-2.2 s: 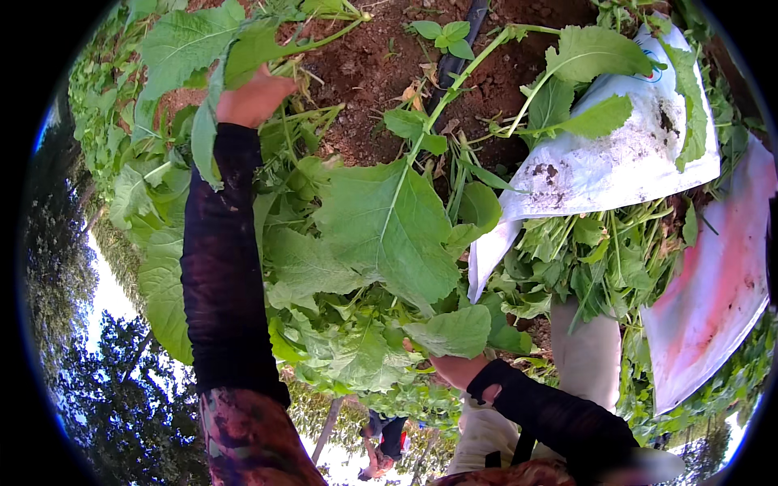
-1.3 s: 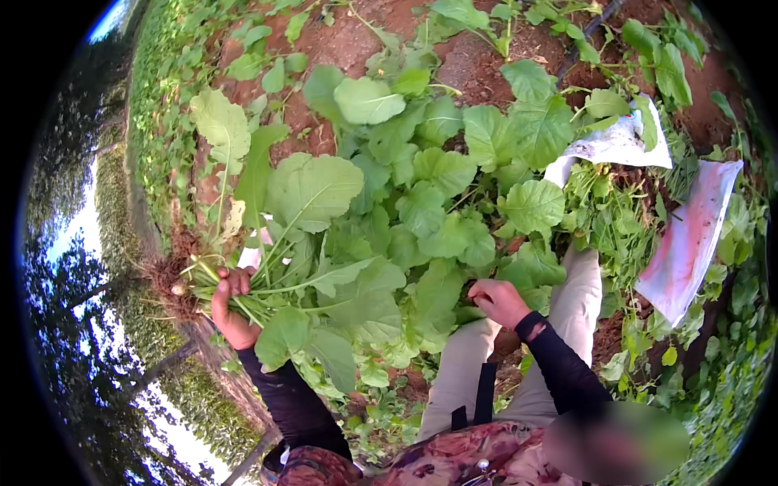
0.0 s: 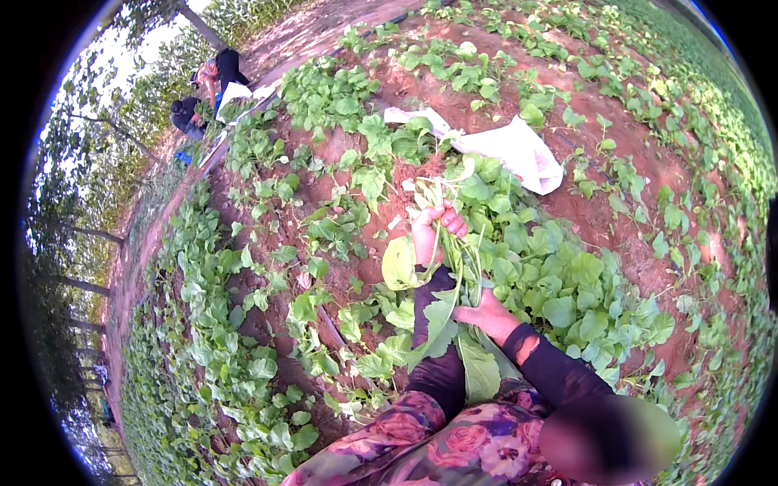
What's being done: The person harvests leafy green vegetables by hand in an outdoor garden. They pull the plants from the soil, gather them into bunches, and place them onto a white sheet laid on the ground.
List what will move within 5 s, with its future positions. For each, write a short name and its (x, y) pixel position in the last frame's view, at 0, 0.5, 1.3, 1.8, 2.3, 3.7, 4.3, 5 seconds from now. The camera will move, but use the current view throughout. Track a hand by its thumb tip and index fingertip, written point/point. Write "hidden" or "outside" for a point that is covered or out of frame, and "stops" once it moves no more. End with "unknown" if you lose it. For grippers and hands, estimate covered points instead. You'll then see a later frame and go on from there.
bunch of leafy greens with roots: (447, 237) (414, 243) (273, 282) (413, 347) (585, 395) (592, 418) (567, 445) hidden
handful of torn green leaves: hidden (486, 268) (591, 365) outside outside hidden hidden hidden
left hand: (435, 206)/(443, 204) (429, 229)/(436, 227) (283, 278)/(285, 281) (368, 247)/(367, 235) (571, 400)/(579, 394) (590, 421)/(593, 416) (557, 444)/(554, 445) (539, 438)/(542, 446)
right hand: (449, 310)/(451, 277) (464, 284)/(458, 253) (603, 363)/(617, 328) outside outside (477, 443)/(479, 451) (458, 484)/outside (456, 483)/(464, 484)

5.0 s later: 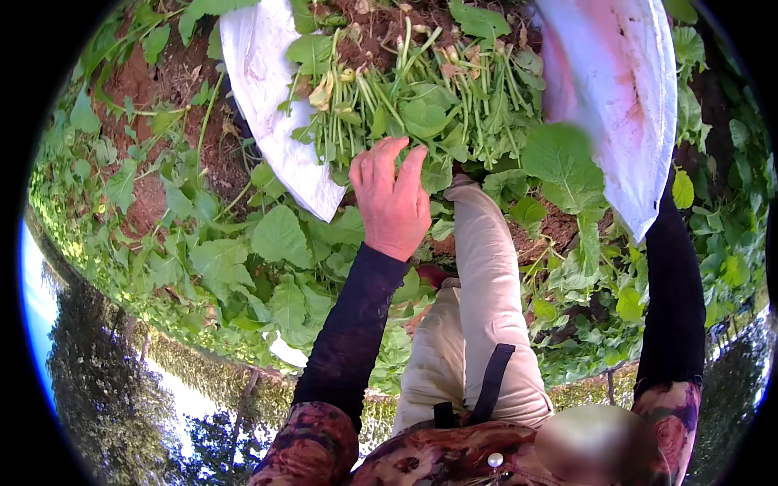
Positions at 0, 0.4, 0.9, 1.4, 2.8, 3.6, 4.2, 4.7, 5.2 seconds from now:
bunch of leafy greens with roots: hidden hidden hidden hidden (333, 193) (326, 210) (310, 218) (346, 175) (350, 228)
left hand: (406, 175)/(413, 144) (377, 313)/(351, 301) (277, 323)/(274, 315) (302, 267)/(300, 253) (280, 165)/(281, 159) (293, 188)/(296, 188) (305, 207)/(306, 206) (320, 159)/(329, 178) (328, 204)/(331, 207)
right hand: (633, 147)/(630, 123) (485, 307)/(468, 300) (315, 350)/(302, 350) (355, 224)/(322, 200) (377, 275)/(370, 266) (370, 277)/(366, 268) (387, 286)/(383, 274) (385, 282)/(377, 267) (382, 281)/(370, 264)

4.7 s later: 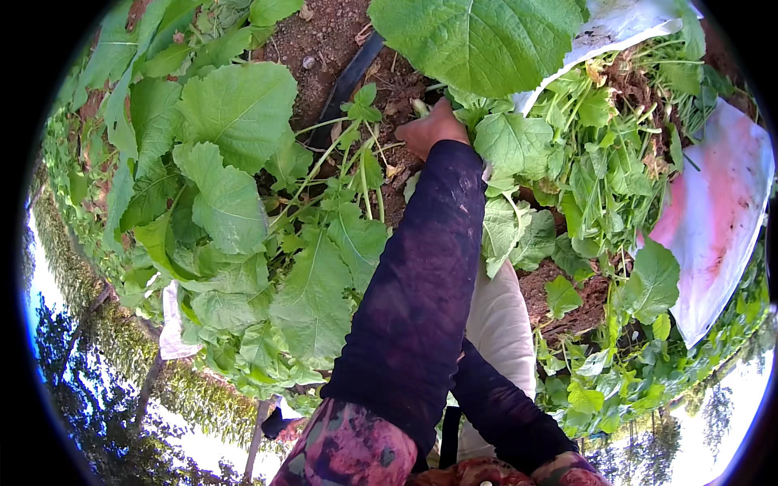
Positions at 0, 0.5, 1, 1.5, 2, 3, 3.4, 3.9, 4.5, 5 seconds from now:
bunch of leafy greens with roots: (444, 140) (407, 201) (364, 184) (354, 204) (371, 187) (358, 198) (353, 194) (352, 310) outside (233, 415)
left hand: (440, 98)/(411, 125) (409, 152)/(399, 158) (358, 130)/(343, 132) (352, 145)/(343, 155) (376, 164)/(362, 156) (359, 155)/(349, 151) (357, 148)/(360, 152) (362, 277)/(356, 272) outside (142, 430)/(151, 434)
right hand: (391, 295)/(390, 269) (392, 291)/(389, 261) (403, 264)/(437, 225) (363, 303)/(382, 257) (378, 292)/(402, 256) (385, 281)/(416, 247) (384, 280)/(434, 240) (345, 333)/(406, 278) outside outside

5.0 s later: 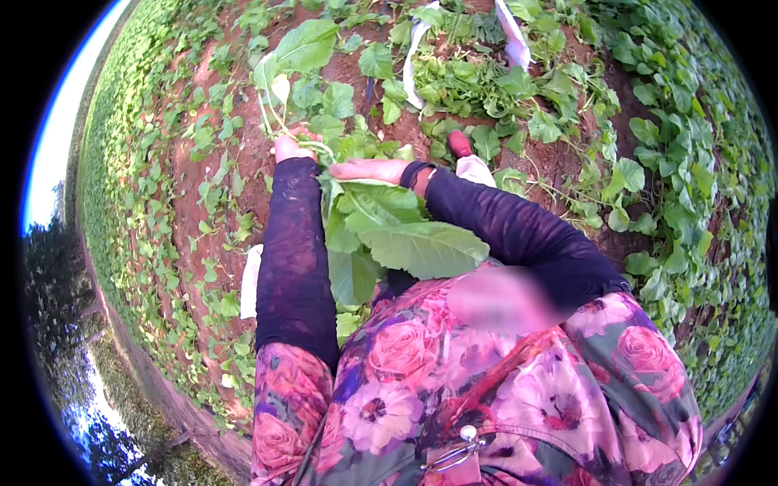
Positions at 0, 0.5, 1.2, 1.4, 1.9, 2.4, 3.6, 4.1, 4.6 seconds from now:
bunch of leafy greens with roots: (328, 176) (347, 113) (414, 128) (425, 118) (455, 72) (411, 53) (431, 34) hidden hidden
left hand: (293, 126)/(298, 125) (343, 110)/(347, 113) (413, 123)/(413, 124) (429, 121)/(426, 121) (457, 75)/(455, 74) (404, 54)/(403, 55) (421, 36)/(425, 35) (442, 30)/(440, 34) (383, 93)/(380, 97)
right hand: (329, 168)/(320, 175) (386, 147)/(389, 112) (558, 80)/(549, 63) (554, 77)/(549, 68) (559, 116)/(559, 109) (403, 131)/(402, 130) (402, 121)/(401, 120) (414, 137)/(411, 136) (420, 158)/(416, 154)

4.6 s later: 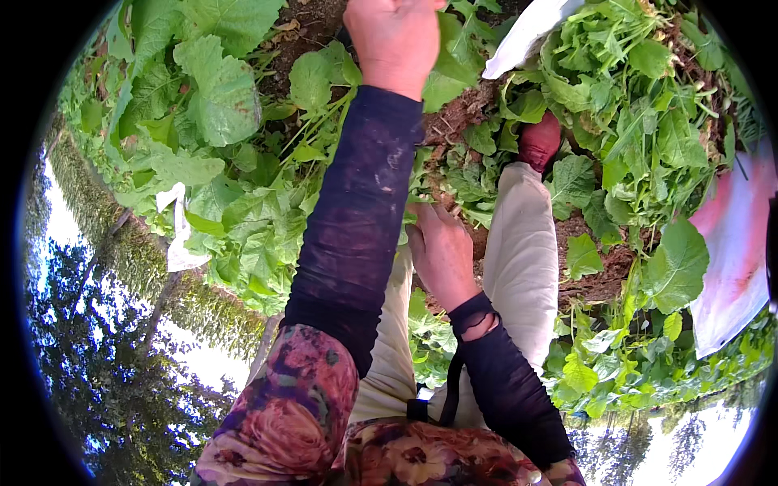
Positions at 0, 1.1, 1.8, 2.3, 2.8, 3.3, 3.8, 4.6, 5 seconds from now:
bunch of leafy greens with roots: hidden (352, 104) (186, 154) (319, 128) (313, 133) (264, 148) (311, 149) (250, 123) (231, 111)
left hand: outside (374, 78)/(365, 74) (201, 128)/(205, 114) (345, 101)/(333, 102) (349, 122)/(341, 115) (286, 124)/(288, 125) (355, 140)/(332, 142) (277, 115)/(279, 102) (264, 99)/(264, 95)
right hand: (416, 232)/(417, 214) (365, 204)/(365, 198) (330, 216)/(303, 187) (392, 235)/(391, 215) (339, 203)/(314, 189) (383, 202)/(383, 191) (386, 201)/(382, 176) (383, 205)/(383, 181) (380, 202)/(382, 179)

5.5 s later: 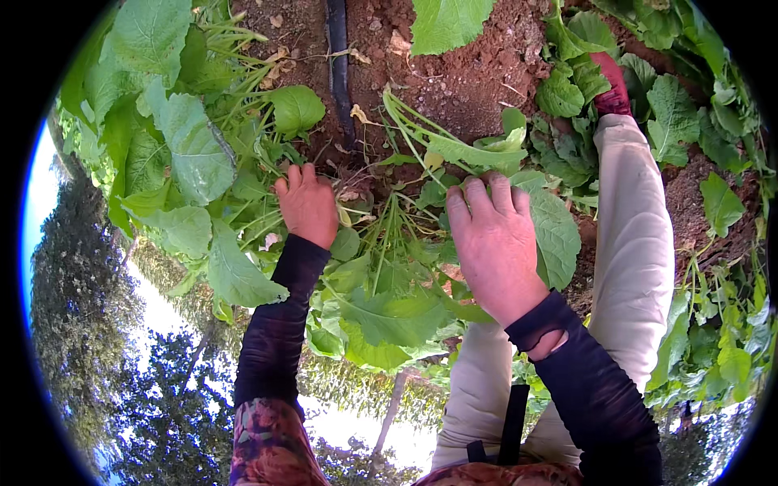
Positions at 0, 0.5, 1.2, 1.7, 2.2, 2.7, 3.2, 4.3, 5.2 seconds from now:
bunch of leafy greens with roots: (286, 213) (248, 139) (244, 145) (223, 164) (224, 141) (215, 143) (195, 172) (198, 125) (358, 440)
left hand: (320, 196)/(318, 190) (283, 116)/(274, 95) (281, 125)/(268, 116) (267, 134)/(265, 125) (256, 113)/(253, 83) (251, 122)/(250, 118) (244, 157)/(241, 139) (238, 93)/(240, 91) (352, 436)/(341, 429)
right hand: (465, 220)/(463, 193) (463, 215)/(462, 190) (486, 216)/(483, 193) (480, 210)/(476, 186) (481, 206)/(475, 181) (483, 196)/(481, 176) (471, 185)/(466, 165) (490, 185)/(484, 169) (468, 377)/(442, 364)

